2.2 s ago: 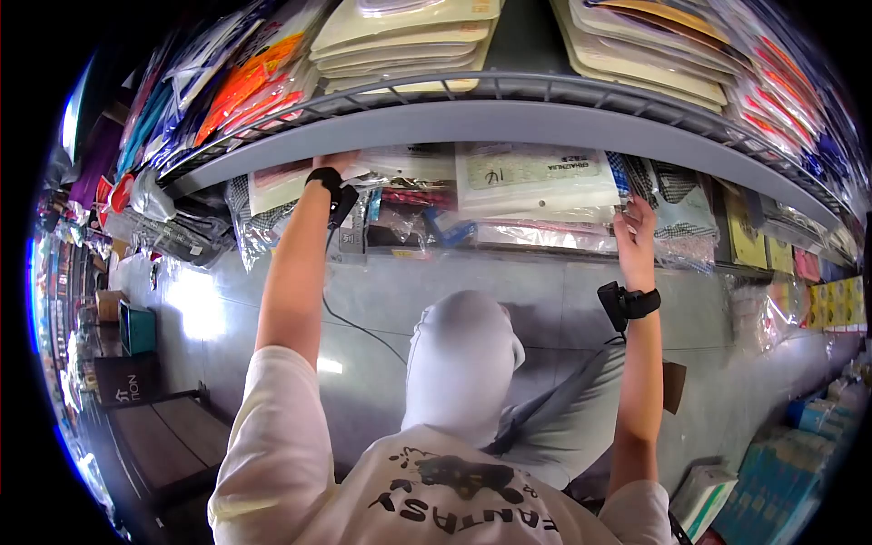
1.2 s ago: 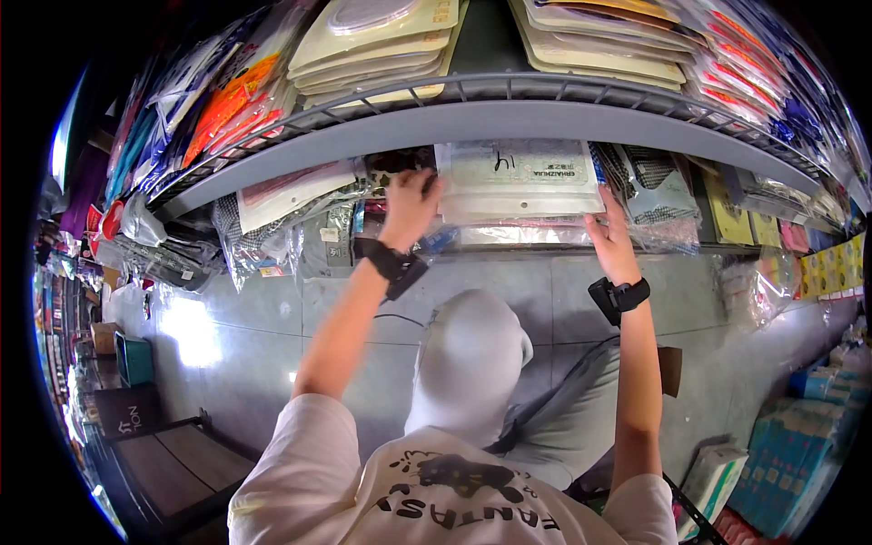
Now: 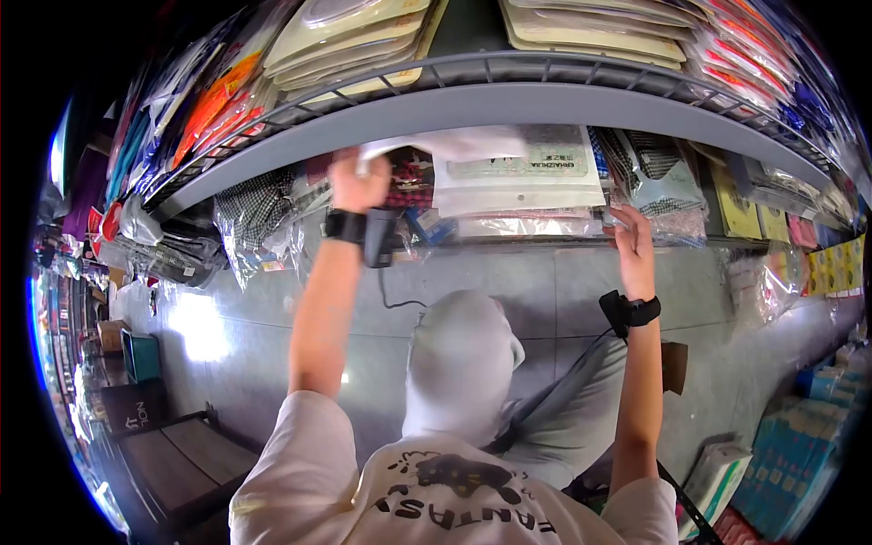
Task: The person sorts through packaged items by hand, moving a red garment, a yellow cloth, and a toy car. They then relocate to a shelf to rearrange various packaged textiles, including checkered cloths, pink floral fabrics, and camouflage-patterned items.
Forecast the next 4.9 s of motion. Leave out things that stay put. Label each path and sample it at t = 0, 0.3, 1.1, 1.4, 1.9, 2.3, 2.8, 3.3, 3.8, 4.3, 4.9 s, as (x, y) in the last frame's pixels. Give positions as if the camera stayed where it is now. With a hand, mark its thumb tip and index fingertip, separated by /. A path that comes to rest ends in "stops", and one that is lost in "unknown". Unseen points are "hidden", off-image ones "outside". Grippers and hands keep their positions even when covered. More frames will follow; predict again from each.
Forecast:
flat white package with pink garment picture: (443, 143) (512, 156) (389, 148) stops
black-and-white checkered cloth in clear plastic: (259, 211) (259, 211) (259, 211) (251, 205) (257, 221) (514, 201) (611, 203) (670, 207) (641, 179) stops
stack of packaged aprons with blue barcode label: hidden (318, 161) (318, 161) (318, 161) hidden hidden hidden hidden (299, 180) (316, 166) (321, 149)
left hand: (365, 150)/(370, 143) (470, 155)/(452, 126) (241, 251)/(223, 266) (232, 235)/(238, 242) (227, 244)/(221, 229) (316, 189)/(345, 180) (339, 215)/(351, 216) (298, 238)/(304, 230) (254, 229)/(247, 228) (242, 233)/(243, 244) (257, 223)/(252, 218)
right hand: (619, 228)/(625, 206) (597, 205)/(604, 174) (339, 239)/(336, 222) (269, 194)/(287, 163) (263, 194)/(276, 170) (603, 141)/(619, 130) (710, 169)/(716, 163) (691, 147)/(701, 138) (332, 204)/(338, 179) (354, 169)/(376, 148) (354, 126)/(352, 110)

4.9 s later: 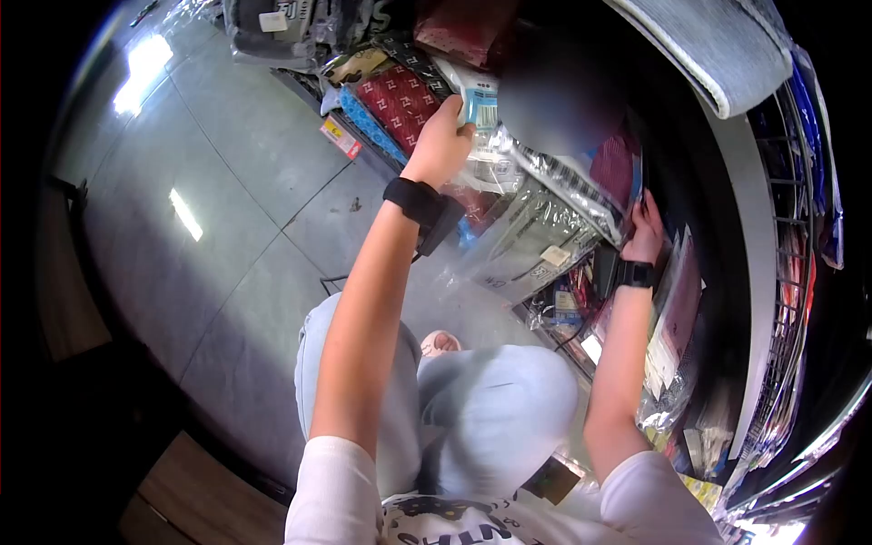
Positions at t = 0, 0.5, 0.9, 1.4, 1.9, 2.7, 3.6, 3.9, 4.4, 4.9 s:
dark gray printed package in clear plastic: (531, 245) (531, 245) (531, 245) (638, 252) (665, 232) stops
stack of packaged aprons with blue barcode label: (565, 143) (531, 118) (540, 118) (534, 132) (522, 148) (541, 142) (528, 128) (515, 138) (495, 149) (537, 115)
knotted red plastic bag of goods: (463, 27) (463, 27) (463, 27) (463, 27) (463, 27) (463, 27) (574, 101) (575, 142) (559, 145) (343, 109)
left hand: (476, 126)/(468, 107) (476, 111)/(486, 106) (504, 116)/(480, 100) (492, 122)/(484, 99) (491, 138)/(489, 115) (500, 141)/(472, 115) (488, 152)/(450, 106) (486, 157)/(457, 112) (486, 157)/(453, 111) (486, 147)/(479, 115)
right hand: (635, 203)/(645, 189) (602, 168)/(612, 150) (586, 217)/(611, 179) (689, 253)/(705, 241) (587, 178)/(607, 163) (579, 127)/(585, 92) (625, 168)/(614, 145) (639, 199)/(606, 177) (610, 191)/(592, 180) (400, 86)/(391, 81)

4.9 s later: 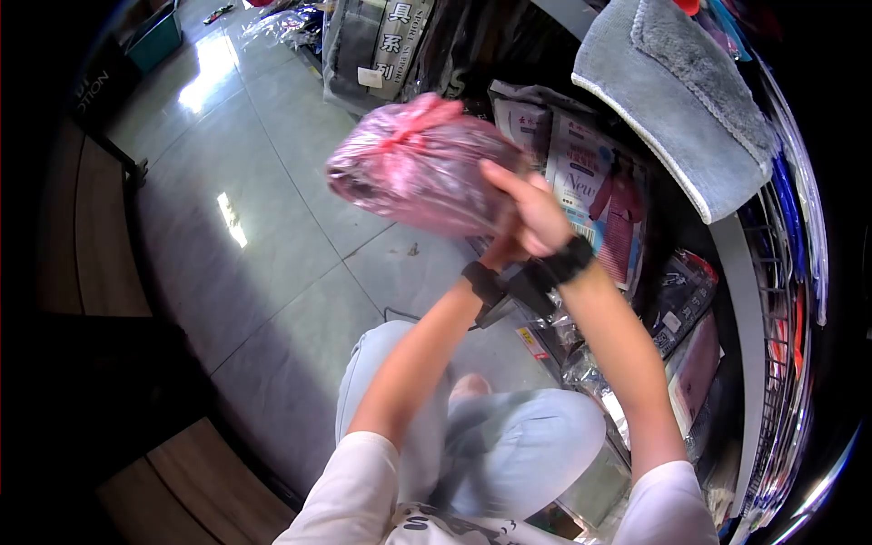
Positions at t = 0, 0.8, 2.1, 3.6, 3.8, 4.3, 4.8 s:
dark gray printed package in clear plastic: (674, 300) (674, 300) (674, 300) (674, 300) (674, 300) (616, 320) (672, 331)
stack of packaged aprons with blue barcode label: (586, 191) (580, 204) (651, 244) (553, 156) (558, 165) stops
knotted red plastic bag of goods: (422, 166) (395, 218) stops
left hand: (543, 220)/(539, 191) (545, 227)/(516, 185) (528, 192)/(537, 188) (501, 104)/(490, 85) (496, 112)/(479, 85) (469, 151)/(442, 125) (451, 173)/(433, 148)
right hand: (488, 170)/(478, 160) (612, 244)/(640, 222) (681, 276)/(681, 270) (614, 198)/(615, 194) (624, 231)/(636, 219) (614, 307)/(631, 296) (708, 320)/(715, 315)

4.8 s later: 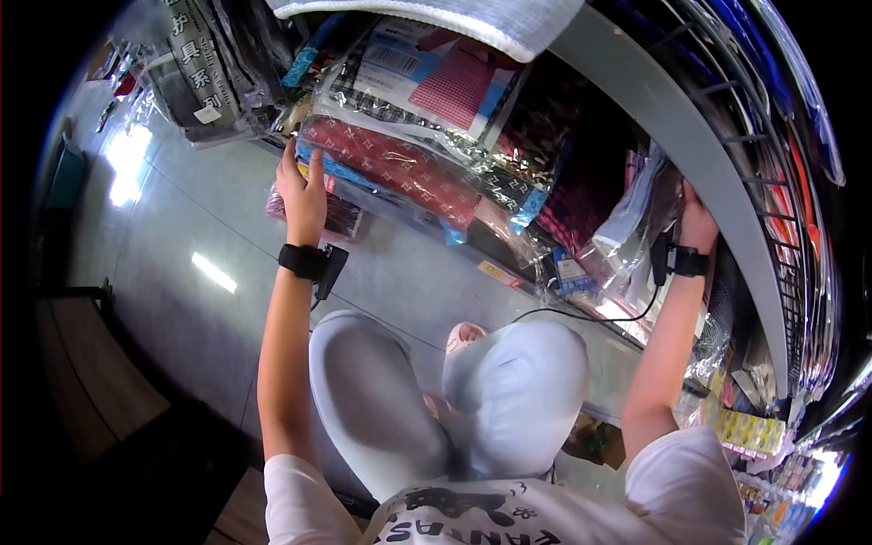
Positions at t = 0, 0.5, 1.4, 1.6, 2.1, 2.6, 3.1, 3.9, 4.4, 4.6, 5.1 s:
dark gray printed package in clear plastic: (640, 218) (680, 263) (708, 265) (708, 265) (708, 265) (708, 265) (708, 265) hidden hidden hidden hidden
stack of packaged aprons with blue barcode label: (422, 82) (422, 82) (430, 99) (458, 120) (659, 266) (703, 309) (697, 244) hidden hidden hidden hidden
pink camouflage fabric package: (542, 123) (542, 123) (542, 123) (542, 123) (542, 123) (542, 123) (415, 70) (477, 81) (446, 89) (502, 49) (470, 122)
black monogram fabric package with blue edge: (501, 180) (501, 180) (501, 180) (501, 180) (501, 180) (501, 180) (501, 180) (501, 180) (381, 115) (475, 71) (359, 118)
left hand: (316, 153)/(294, 139) (328, 158)/(307, 146) (355, 98)/(328, 88) (375, 133)/(364, 118) (644, 248)/(625, 204) (503, 213)/(504, 201) (444, 175)/(439, 171) (431, 177)/(424, 167) (422, 186)/(419, 176) (429, 179)/(428, 169) (465, 167)/(445, 151)
right hand: (685, 190)/(693, 182) (732, 239)/(745, 235) (493, 108)/(501, 108) (514, 141)/(522, 126) (709, 294)/(716, 279) (715, 322)/(724, 315) (498, 157)/(507, 103) (592, 155)/(596, 122) (518, 165)/(519, 132) (596, 129)/(600, 95) (505, 226)/(496, 186)

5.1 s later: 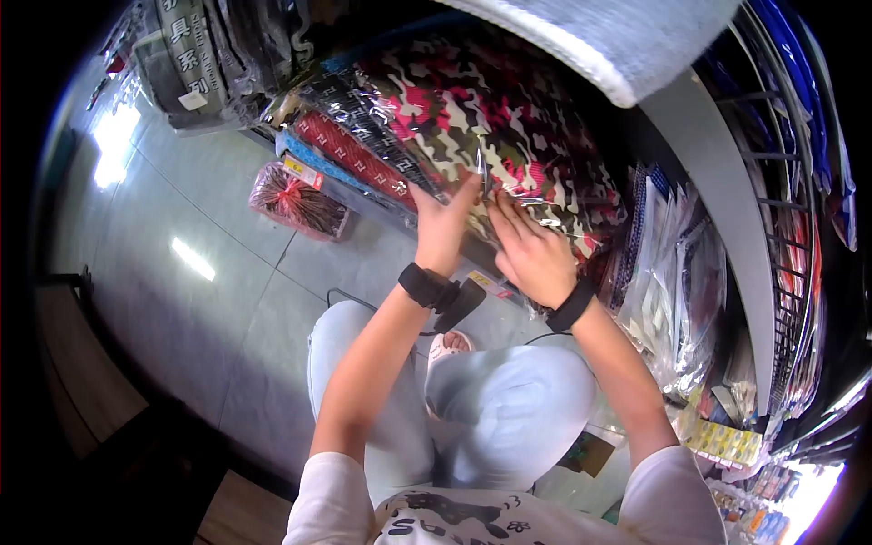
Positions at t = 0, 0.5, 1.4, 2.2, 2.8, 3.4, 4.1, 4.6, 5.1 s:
pink camouflage fabric package: (490, 136) (419, 210) (406, 137) (434, 172) (400, 118) (374, 107) (367, 163) (393, 207) (400, 211)
black monogram fabric package with blue edge: (365, 120) (408, 152) (466, 199) (309, 219) (269, 135) (403, 172) (264, 151) (279, 156) (282, 157)
red-and-black checkered fabric package: (574, 229) (574, 229) (559, 193) (547, 196) (536, 198) (551, 156) (455, 130) (414, 116) (421, 123)
black item in clear package with blue label: (560, 283) (560, 283) (560, 283) (560, 283) (560, 283) (560, 283) (560, 283) (560, 283) (539, 249)
left hand: (470, 179)/(448, 158) (313, 188)/(315, 176) (342, 158)/(346, 149) (400, 221)/(406, 221) (342, 129)/(351, 124) (300, 113)/(321, 110) (291, 145)/(330, 134) (346, 146)/(357, 144) (354, 143)/(360, 146)
right hand: (507, 242)/(501, 201) (510, 233)/(528, 200) (527, 227)/(546, 179) (521, 159)/(549, 138) (529, 102)/(543, 78) (574, 168)/(575, 160) (469, 175)/(446, 172) (525, 167)/(536, 119) (547, 202)/(574, 188)

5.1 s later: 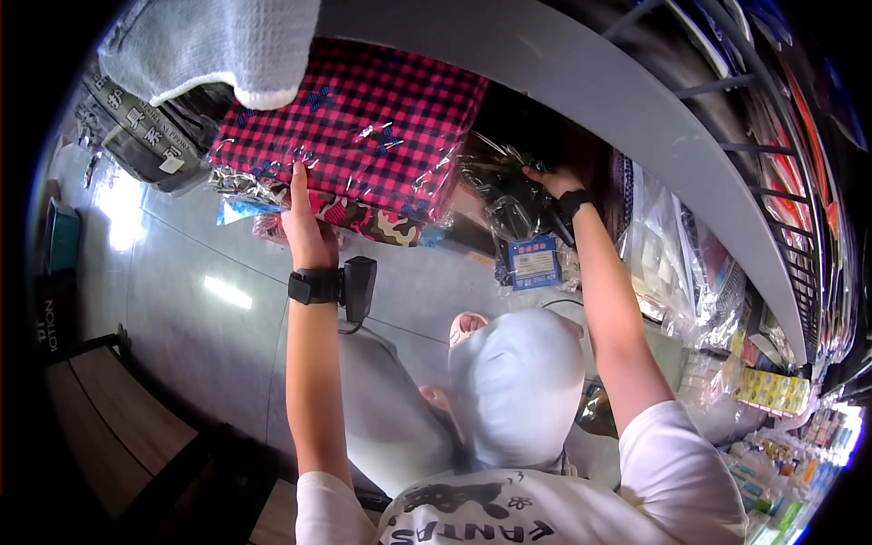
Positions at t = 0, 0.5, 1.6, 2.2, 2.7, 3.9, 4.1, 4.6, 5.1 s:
pink camouflage fabric package: (357, 215) (357, 214) (356, 212) (355, 214) (375, 189) (381, 227) (385, 230) (347, 186) (312, 110)
black monogram fabric package with blue edge: (251, 193) (247, 195) (247, 194) (244, 195) (250, 179) (255, 184) (249, 186) (231, 167) (317, 156)
red-and-black checkered fabric package: (354, 129) (351, 127) (351, 127) (349, 128) (359, 112) (386, 139) (378, 128) (324, 117) (282, 87)
black item in clear package with blue label: (520, 218) (559, 231) (532, 262) stops
left hand: (299, 167)/(313, 165) (297, 169)/(315, 172) (299, 167)/(314, 166) (297, 167)/(315, 169) (298, 138)/(321, 144) (316, 173)/(309, 191) (308, 171)/(295, 188) (257, 149)/(278, 158) (234, 117)/(264, 111)
right hand: (523, 168)/(553, 147) (590, 202)/(612, 177) (558, 187)/(553, 151) (487, 174)/(487, 149) (521, 204)/(547, 168) (515, 169)/(537, 144) (474, 129)/(498, 110) (432, 68)/(449, 74) (501, 42)/(457, 39)

